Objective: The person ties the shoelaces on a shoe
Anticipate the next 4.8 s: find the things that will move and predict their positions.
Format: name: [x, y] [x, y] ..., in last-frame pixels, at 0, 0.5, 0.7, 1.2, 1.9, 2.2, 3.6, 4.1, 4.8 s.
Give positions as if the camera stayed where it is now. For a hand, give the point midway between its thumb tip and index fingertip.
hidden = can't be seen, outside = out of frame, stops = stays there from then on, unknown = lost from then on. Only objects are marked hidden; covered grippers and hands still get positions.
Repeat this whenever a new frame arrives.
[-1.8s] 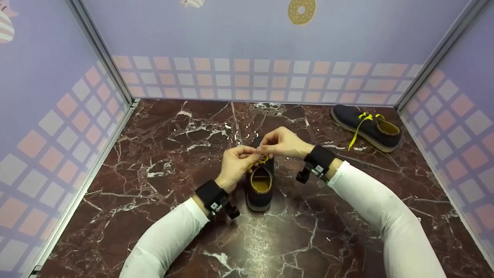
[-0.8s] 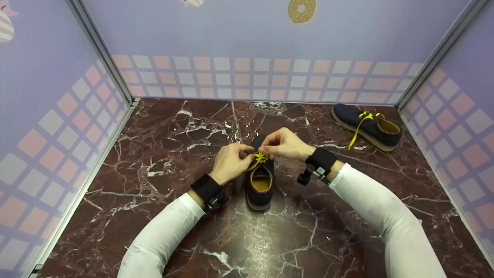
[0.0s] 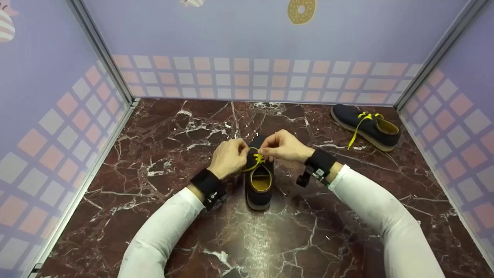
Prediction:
left hand: [245, 148] [247, 149] [248, 151] [257, 157] [267, 157] [270, 160] [261, 152] stops
right hand: [258, 151] [257, 151] [257, 150] [256, 149] [256, 149] [257, 148] [261, 148] [264, 161] [266, 160]

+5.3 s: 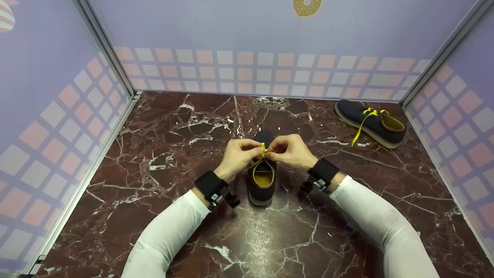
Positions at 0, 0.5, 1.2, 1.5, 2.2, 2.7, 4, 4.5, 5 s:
left hand: [262, 145] [263, 147] [263, 148] [262, 149] [260, 147] [250, 150] [260, 150] [258, 153] [257, 154]
right hand: [265, 151] [260, 149] [266, 152] [266, 149] [269, 143] [279, 149] [271, 152] [268, 160] [269, 163]

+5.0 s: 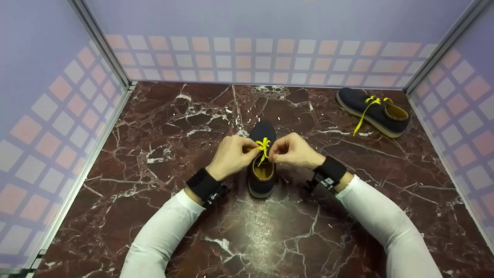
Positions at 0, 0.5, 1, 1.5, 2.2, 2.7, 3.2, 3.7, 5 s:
navy shoe with yellow laces: [262, 160] [262, 160] [262, 159] [262, 158] [257, 151] [246, 132] [243, 119] stops
left hand: [256, 146] [257, 148] [250, 149] [250, 141] [252, 139] [245, 119] [241, 105] [243, 105] [249, 115]
right hand: [269, 154] [260, 139] [270, 145] [269, 141] [262, 137] [254, 118] [251, 104] [248, 104] [267, 98]

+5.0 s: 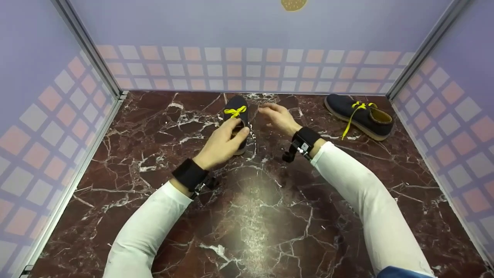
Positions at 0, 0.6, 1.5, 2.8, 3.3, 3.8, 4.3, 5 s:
navy shoe with yellow laces: [359, 117] [359, 117] [359, 117] [358, 116] [359, 114] [357, 112] [344, 110] [309, 126]
left hand: [241, 121] [254, 140] [264, 159] [264, 172] [261, 171] [264, 172] [268, 166] [273, 161]
right hand: [258, 104] [284, 100] [331, 100] [373, 116] [368, 115] [362, 111] [348, 110] [314, 125]

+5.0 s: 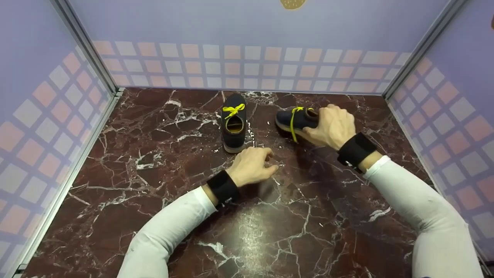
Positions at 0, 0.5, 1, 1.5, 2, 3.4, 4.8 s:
navy shoe with yellow laces: [307, 124] [290, 141] [279, 154] [275, 159] [279, 162] [277, 160] [274, 165]
left hand: [272, 159] [273, 146] [266, 142] [264, 143] [268, 145] [273, 135] [281, 138]
right hand: [312, 124] [292, 143] [277, 163] [282, 157] [289, 154] [289, 128] [277, 115]

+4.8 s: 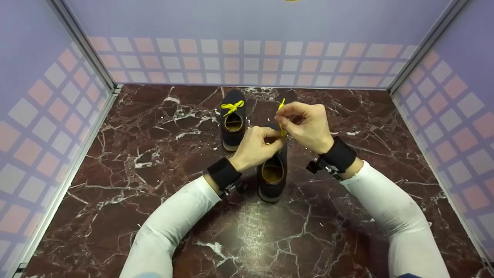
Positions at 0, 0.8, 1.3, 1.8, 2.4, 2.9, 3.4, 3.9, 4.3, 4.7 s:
left hand: [280, 137] [274, 132] [273, 130] [272, 129] [273, 131] [273, 132] [273, 132] [274, 131] [268, 120] [260, 113]
right hand: [275, 114] [280, 127] [282, 135] [276, 140] [270, 140] [271, 139] [276, 131] [281, 111] [283, 106] [289, 105]

